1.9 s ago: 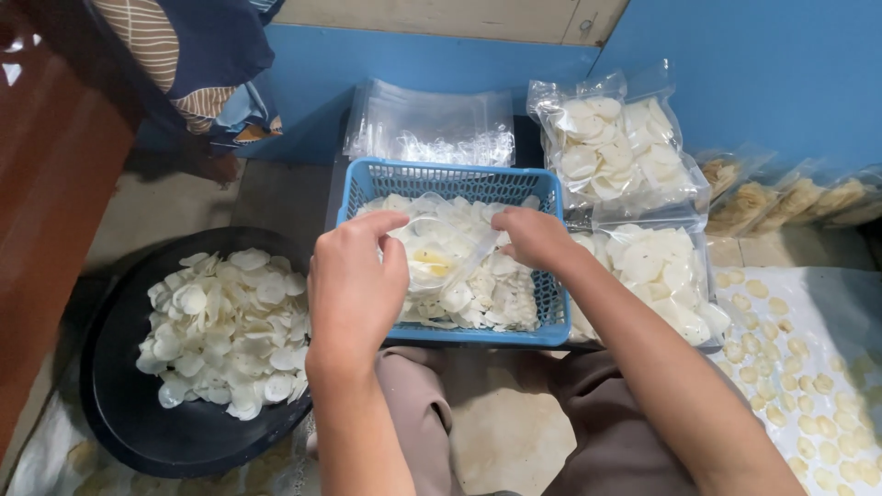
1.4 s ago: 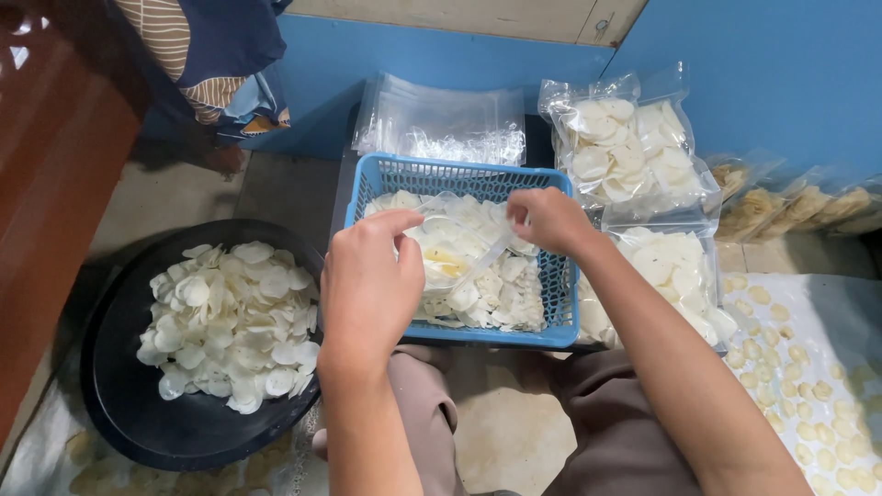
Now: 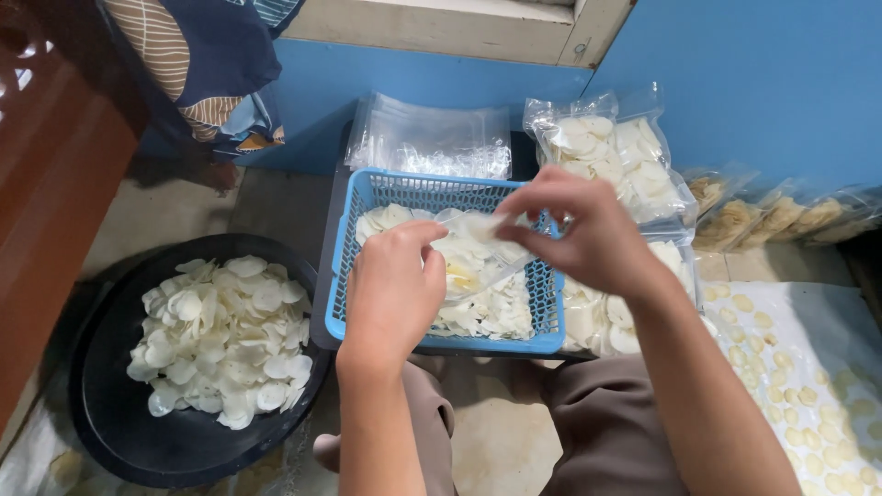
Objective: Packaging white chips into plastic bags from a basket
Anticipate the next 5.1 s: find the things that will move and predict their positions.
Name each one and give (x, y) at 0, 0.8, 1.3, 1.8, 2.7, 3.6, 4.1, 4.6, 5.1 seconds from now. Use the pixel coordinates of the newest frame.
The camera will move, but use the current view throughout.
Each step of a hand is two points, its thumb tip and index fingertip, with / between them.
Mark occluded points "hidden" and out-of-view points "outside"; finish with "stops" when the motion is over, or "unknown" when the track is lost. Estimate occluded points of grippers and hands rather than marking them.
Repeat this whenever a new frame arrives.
clear plastic zip bag with chips: (469, 256) (472, 270) (460, 273) (461, 260) (455, 256) (477, 287) (459, 257) (460, 258) (473, 262)
left hand: (422, 254)/(446, 235) (443, 254)/(465, 238) (435, 247)/(455, 238) (404, 251)/(427, 234) (400, 254)/(428, 234) (463, 261)/(480, 245) (404, 251)/(432, 234) (406, 254)/(435, 233) (427, 255)/(451, 236)
right hand: (503, 233)/(499, 222) (474, 279)/(470, 292) (453, 279)/(454, 266) (481, 203)/(473, 214) (514, 229)/(517, 227) (486, 279)/(483, 294) (515, 205)/(507, 207) (505, 294)/(510, 275) (529, 217)/(518, 215)

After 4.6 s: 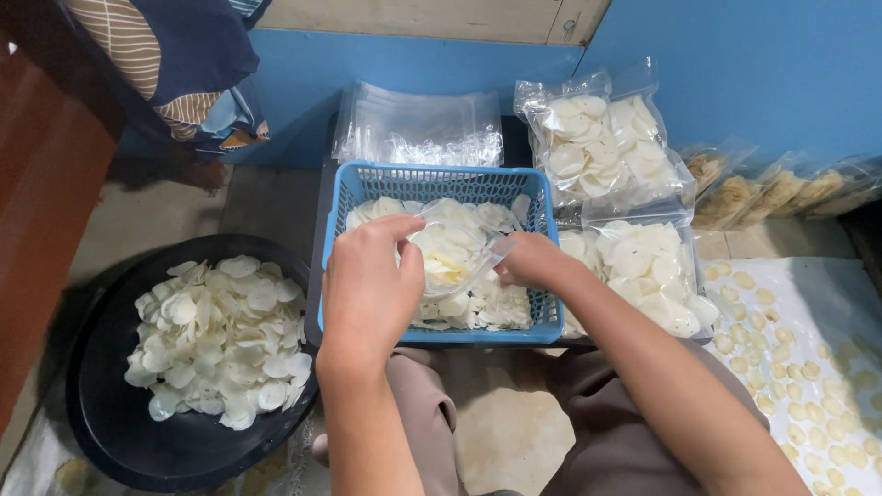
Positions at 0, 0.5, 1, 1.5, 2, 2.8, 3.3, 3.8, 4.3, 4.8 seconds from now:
clear plastic zip bag with chips: (449, 251) (463, 254) (472, 272) (471, 280) (465, 273) (443, 244) (431, 239) (432, 243) (443, 245) (455, 245)
left hand: (394, 248)/(423, 226) (415, 249)/(440, 228) (446, 250)/(458, 229) (443, 254)/(459, 235) (433, 249)/(454, 235) (388, 240)/(415, 224) (386, 237)/(398, 217) (397, 242)/(400, 221) (407, 253)/(417, 225) (423, 257)/(434, 226)
right hand: (500, 285)/(505, 265) (518, 206)/(506, 204) (474, 223)/(482, 254) (491, 272)/(494, 286) (468, 256)/(467, 251) (487, 192)/(464, 189) (504, 243)/(502, 248) (481, 282)/(477, 263) (474, 267)/(494, 264) (504, 213)/(490, 204)

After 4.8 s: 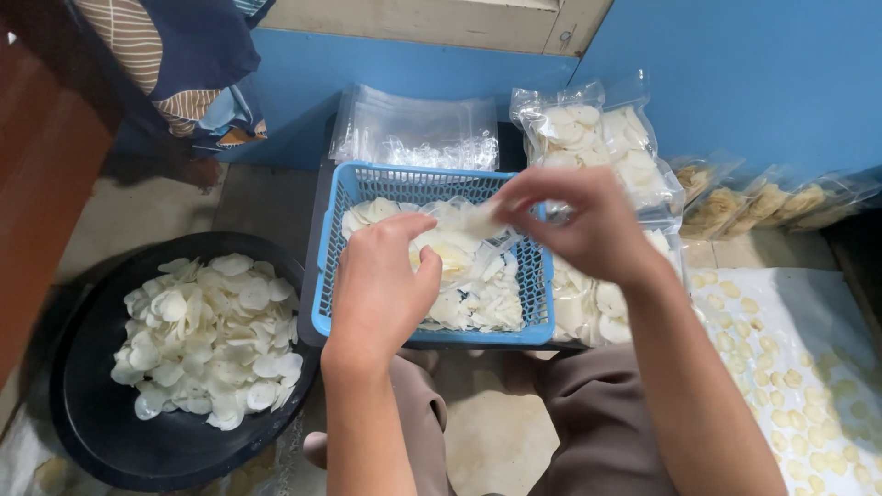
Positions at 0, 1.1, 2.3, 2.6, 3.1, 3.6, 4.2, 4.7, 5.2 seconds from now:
clear plastic zip bag with chips: (455, 244) (458, 248) (414, 231) (421, 233) (448, 243) (460, 254) (459, 265) (438, 224) (353, 150)
round white chip: (478, 220) (445, 232) hidden hidden hidden hidden hidden hidden hidden
round white chip: hidden hidden hidden hidden (508, 240) (460, 249) hidden hidden hidden
left hand: (424, 254)/(435, 225) (435, 248)/(443, 220) (386, 244)/(385, 210) (389, 249)/(390, 216) (413, 255)/(421, 224) (432, 259)/(438, 229) (442, 265)/(451, 238) (396, 235)/(408, 204) (319, 209)/(296, 160)
right hand: (505, 213)/(491, 204) (464, 241)/(462, 257) (449, 295)/(449, 280) (436, 311)/(428, 291) (503, 244)/(493, 234) (483, 236)/(479, 248) (465, 258)/(474, 265) (491, 166)/(487, 167) (376, 285)/(366, 263)

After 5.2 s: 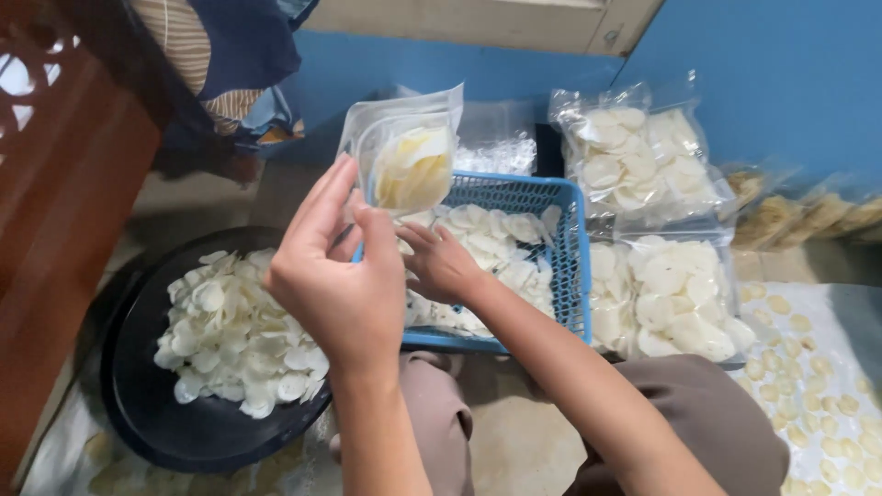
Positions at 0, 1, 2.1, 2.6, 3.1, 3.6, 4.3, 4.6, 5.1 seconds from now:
clear plastic zip bag with chips: (407, 154) (473, 245) (471, 246) (492, 253) (493, 255) (497, 252) (497, 251) (499, 253) (488, 260)
round white chip: hidden hidden (556, 243) (500, 233) (487, 235) hidden hidden hidden hidden
left hand: (369, 213)/(349, 164) (430, 249)/(444, 222) (430, 256)/(444, 230) (457, 260)/(470, 232) (463, 260)/(471, 231) (472, 263)/(480, 236) stops
right hand: (410, 284)/(401, 262) (535, 272)/(523, 251) (564, 257)/(562, 252) (525, 238)/(532, 243) (519, 233)/(505, 240) (523, 223)/(521, 234) (527, 227)/(511, 224) (528, 224)/(518, 234) (489, 242)/(484, 258)

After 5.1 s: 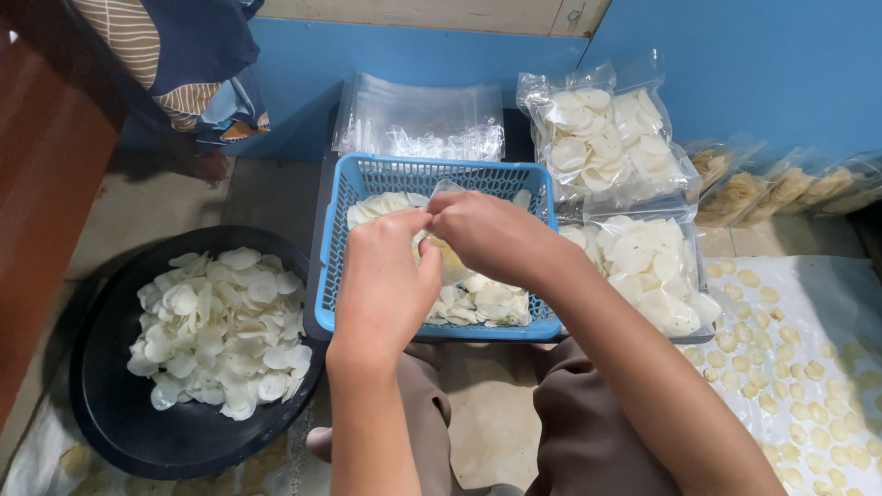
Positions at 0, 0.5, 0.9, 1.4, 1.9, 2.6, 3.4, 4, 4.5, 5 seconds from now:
round white chip: hidden hidden hidden hidden hidden hidden (506, 254) (453, 226) hidden hidden
round white chip: hidden hidden hidden hidden hidden hidden (479, 349) (482, 473) stops
left hand: (430, 242)/(436, 217) (417, 244)/(425, 223) (412, 248)/(421, 225) (411, 246)/(420, 223) (394, 242)/(402, 221) (396, 245)/(398, 220) (398, 246)/(401, 224) (425, 247)/(430, 225) (436, 250)/(440, 229) (427, 248)/(432, 228)
right hand: (445, 224)/(442, 241) (463, 236)/(446, 250) (454, 245)/(454, 254) (455, 250)/(461, 258) (514, 217)/(496, 212) (506, 254)/(499, 251) (525, 250)/(511, 248) (478, 214)/(475, 224) (463, 242)/(475, 248) (460, 240)/(463, 254)

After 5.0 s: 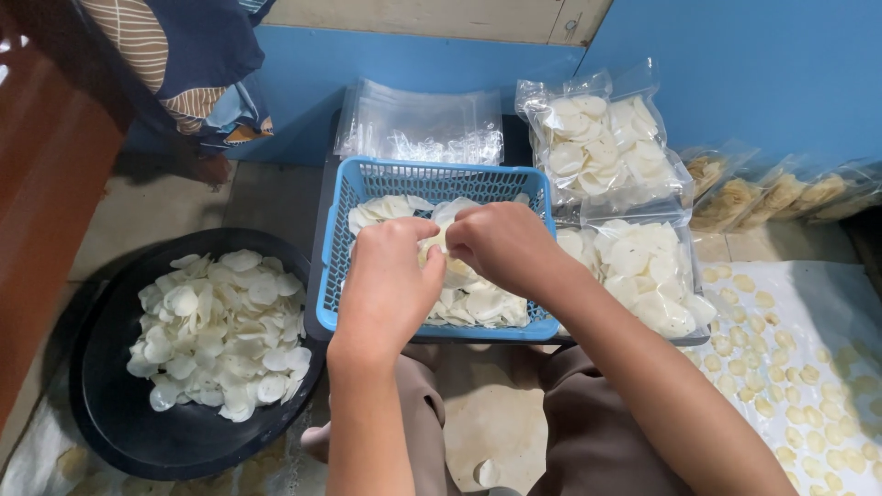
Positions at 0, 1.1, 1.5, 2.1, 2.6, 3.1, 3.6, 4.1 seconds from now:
clear plastic zip bag with chips: (448, 245) (444, 236) (454, 238) (474, 250) (472, 254) (442, 231) (443, 233) (435, 235)
left hand: (431, 251)/(435, 231) (415, 246)/(414, 219) (425, 247)/(428, 221) (459, 252)/(462, 231) (460, 256)/(462, 236) (413, 244)/(411, 218) stops
right hand: (462, 244)/(465, 258) (491, 295)/(487, 302) (519, 282)/(501, 288) (506, 215)/(508, 233) (502, 224)/(507, 247) (505, 185)/(499, 178) (504, 267)/(489, 263) (521, 212)/(517, 206)

